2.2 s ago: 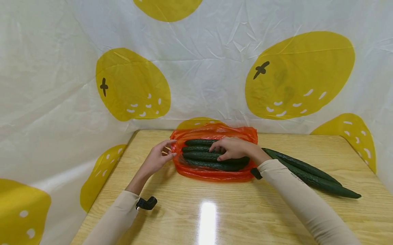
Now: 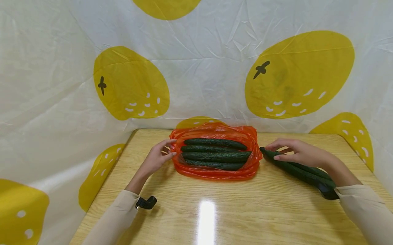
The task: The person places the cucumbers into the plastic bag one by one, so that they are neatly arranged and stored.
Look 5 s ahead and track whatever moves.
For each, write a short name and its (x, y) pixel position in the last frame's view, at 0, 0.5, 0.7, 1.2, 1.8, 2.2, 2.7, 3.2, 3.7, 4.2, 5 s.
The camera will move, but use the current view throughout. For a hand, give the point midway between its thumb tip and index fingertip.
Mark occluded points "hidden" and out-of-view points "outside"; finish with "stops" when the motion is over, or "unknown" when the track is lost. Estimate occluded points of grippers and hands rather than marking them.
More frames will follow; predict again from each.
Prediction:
long curved green cucumber: (306, 176) (306, 176) (306, 176) (306, 176) (305, 177) (304, 185) (303, 186) (309, 179) (311, 170) (300, 157) (271, 143)
right hand: (275, 155) (285, 162) (288, 164) (295, 167) (296, 168) (295, 177) (298, 181) (302, 175) (304, 163) (296, 152) (266, 140)

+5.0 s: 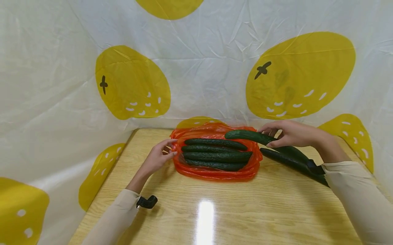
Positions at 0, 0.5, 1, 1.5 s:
long curved green cucumber: (272, 143) (259, 136) (244, 132) (227, 128)
right hand: (266, 140) (256, 136) (242, 132) (228, 129)

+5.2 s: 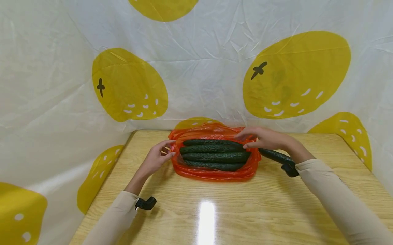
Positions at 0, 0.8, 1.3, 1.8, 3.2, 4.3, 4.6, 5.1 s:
slender dark green cucumber: (294, 162) (294, 162) (294, 162) (294, 162) (299, 169) (299, 160) (299, 154) (296, 143)
right hand: (244, 144) (269, 145) (278, 150) (284, 152) (289, 161) (291, 154) (293, 150) (292, 140)

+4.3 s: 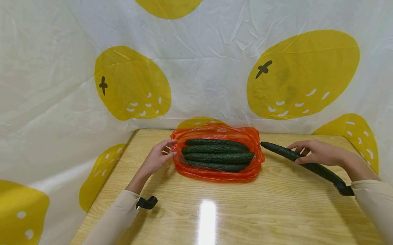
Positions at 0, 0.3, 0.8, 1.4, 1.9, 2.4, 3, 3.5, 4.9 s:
slender dark green cucumber: (305, 161) (305, 156) (302, 145) (283, 135) (263, 131) (248, 130) (232, 131) (220, 131) (217, 139)
right hand: (296, 156) (298, 151) (297, 141) (279, 133) (260, 131) (245, 130) (230, 131) (219, 131) (213, 139)

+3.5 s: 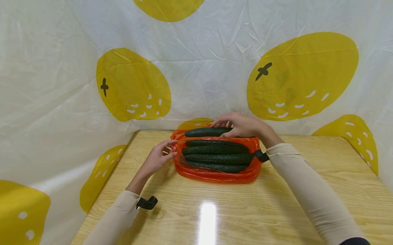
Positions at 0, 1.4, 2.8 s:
slender dark green cucumber: (220, 133) (217, 140) (217, 142)
right hand: (219, 132) (213, 140) (223, 141)

